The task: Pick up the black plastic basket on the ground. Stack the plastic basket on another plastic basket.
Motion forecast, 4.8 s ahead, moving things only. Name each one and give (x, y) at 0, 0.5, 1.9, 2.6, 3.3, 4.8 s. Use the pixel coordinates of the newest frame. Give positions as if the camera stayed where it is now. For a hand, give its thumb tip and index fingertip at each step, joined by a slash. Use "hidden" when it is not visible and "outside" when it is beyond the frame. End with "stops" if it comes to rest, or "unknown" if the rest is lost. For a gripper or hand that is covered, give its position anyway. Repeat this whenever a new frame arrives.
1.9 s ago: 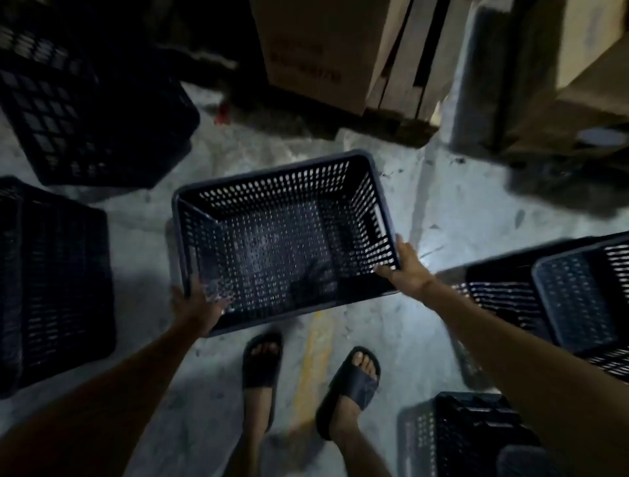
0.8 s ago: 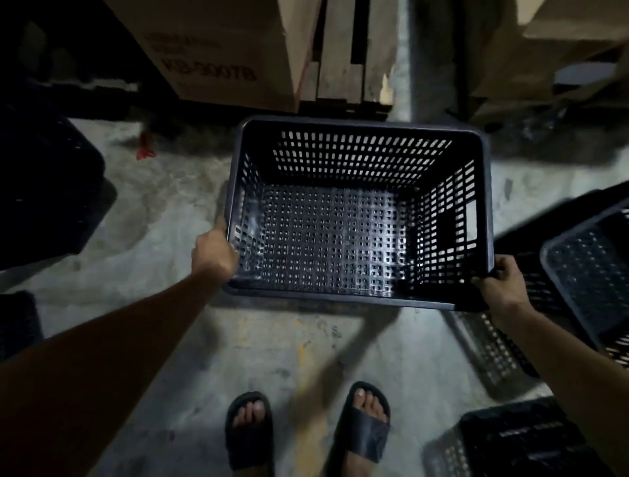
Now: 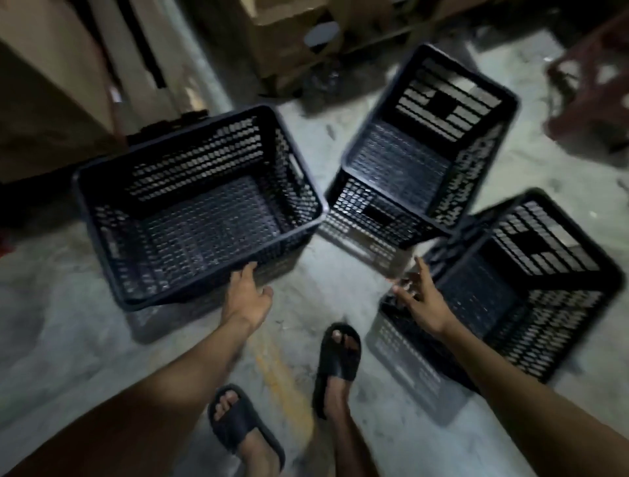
black plastic basket: (506, 290) (506, 290) (606, 312) (410, 189) (190, 186) (208, 176)
left hand: (270, 285)/(255, 261) (423, 342)/(397, 327) (529, 298)/(548, 282) (173, 69)/(182, 46) outside (17, 265)/outside
right hand: (393, 288)/(415, 256) (547, 386)/(562, 374) outside outside (352, 171)/(367, 167) (332, 142)/(342, 129)

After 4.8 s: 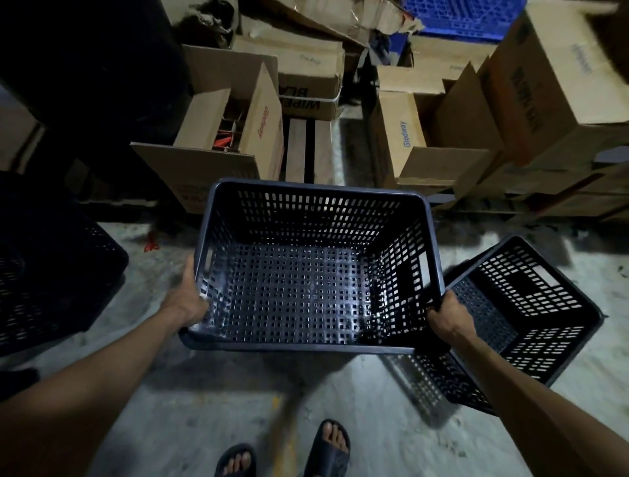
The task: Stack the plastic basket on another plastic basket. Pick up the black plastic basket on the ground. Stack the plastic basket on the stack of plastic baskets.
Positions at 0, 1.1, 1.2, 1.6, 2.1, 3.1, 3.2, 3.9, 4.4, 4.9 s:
black plastic basket: (314, 268) (292, 275) stops
black plastic basket: (516, 320) (516, 320) (516, 320) (516, 320) (499, 316) outside outside outside (372, 231) (334, 255)
left hand: (208, 307)/(197, 252) (327, 324)/(331, 292) (384, 339)/(394, 319) (499, 371)/(489, 348) (462, 354)/(455, 362) (553, 362)/(558, 355) (587, 372)/(589, 358) (431, 320)/(464, 306) (101, 146)/(139, 112) (139, 219)/(127, 156)
right hand: (429, 312)/(439, 305) (466, 335)/(486, 318) (490, 340)/(503, 327) (552, 364)/(557, 364) (540, 374)/(540, 368) outside outside unknown

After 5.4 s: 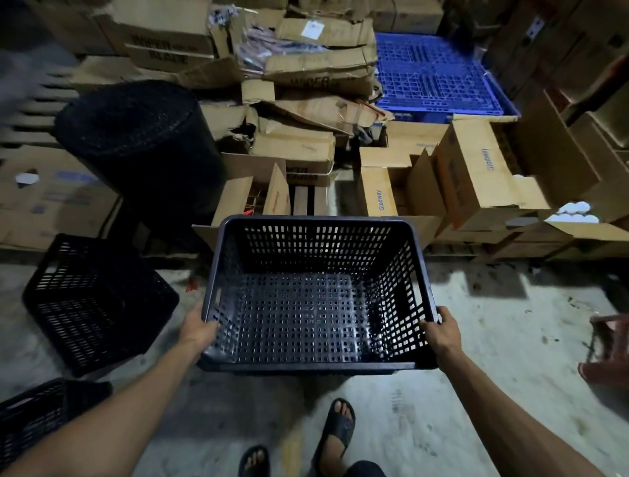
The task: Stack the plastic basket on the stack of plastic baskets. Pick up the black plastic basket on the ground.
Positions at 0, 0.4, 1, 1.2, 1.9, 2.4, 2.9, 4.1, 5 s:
black plastic basket: (319, 295) (318, 280) (315, 282) (318, 284) (288, 381) stops
black plastic basket: (44, 413) (44, 413) (44, 413) (44, 413) (44, 413) (44, 413) (44, 413) outside outside
left hand: (215, 326)/(216, 307) (217, 305)/(218, 286) (218, 316)/(211, 288) (220, 314)/(204, 285) (90, 408)/(95, 404) outside outside outside outside
right hand: (422, 325)/(423, 313) (417, 311)/(420, 302) (421, 319)/(427, 310) (415, 315)/(431, 304) (227, 346)/(237, 312) (17, 446)/(39, 398) outside (22, 395)/(28, 387) outside

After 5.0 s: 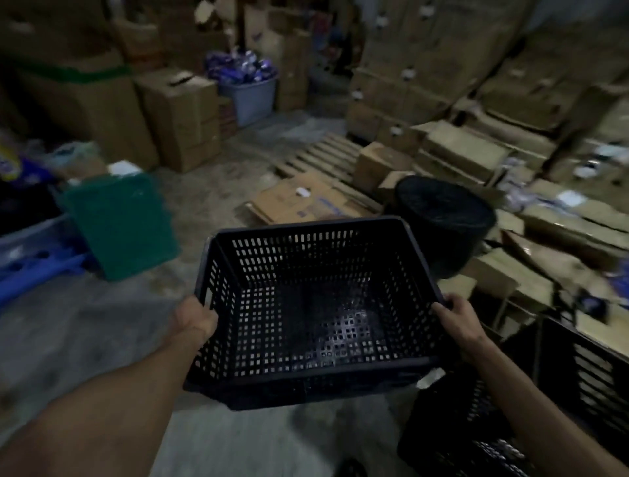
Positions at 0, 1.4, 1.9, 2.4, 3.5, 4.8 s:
black plastic basket: (319, 310) outside outside outside outside outside
left hand: (210, 306)/(201, 306) outside outside outside outside (325, 255)/(319, 260)
right hand: (431, 304)/(432, 304) outside outside outside outside (395, 254)/(402, 261)

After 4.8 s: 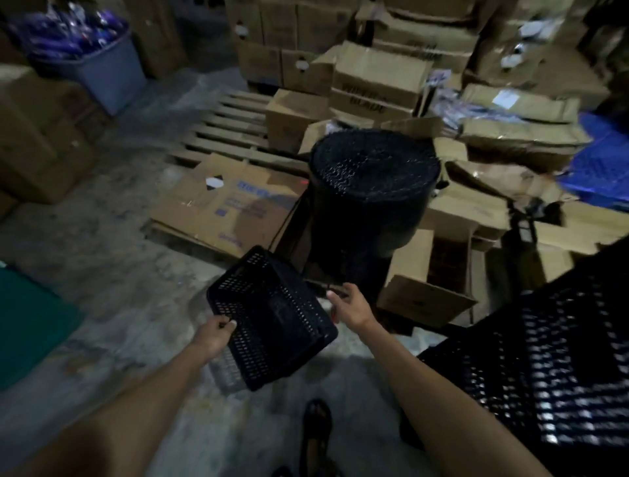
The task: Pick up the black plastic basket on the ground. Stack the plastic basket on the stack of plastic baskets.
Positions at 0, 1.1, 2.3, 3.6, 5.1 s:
black plastic basket: (270, 317) (271, 307) (317, 268) hidden outside
left hand: (232, 322)/(230, 325) (241, 341)/(239, 341) (211, 249)/(191, 243) unknown
right hand: (326, 291)/(341, 287) (299, 354)/(308, 348) (465, 318)/(466, 308) unknown

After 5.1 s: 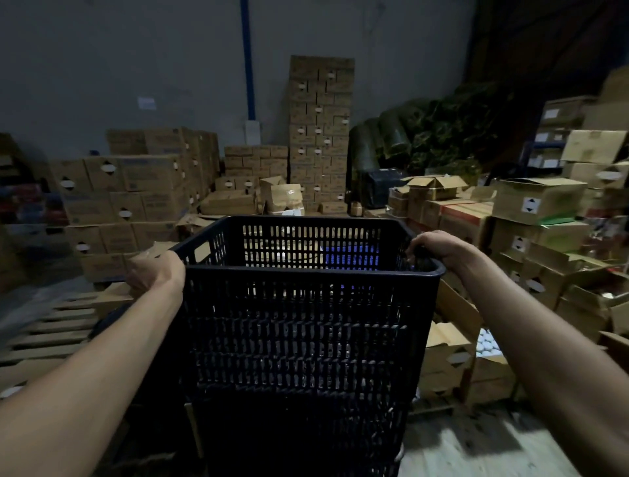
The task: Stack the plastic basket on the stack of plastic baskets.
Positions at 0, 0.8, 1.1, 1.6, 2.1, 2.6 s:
left hand: (161, 264)/(144, 263) (175, 265)/(155, 264) (171, 264)/(158, 264) (172, 272)/(153, 264) (214, 257)/(205, 258) (215, 264)/(188, 245)
right hand: (409, 252)/(409, 253) (391, 237)/(398, 235) (392, 241)/(399, 232) (395, 245)/(403, 240) (365, 230)/(379, 255) (377, 243)/(398, 237)

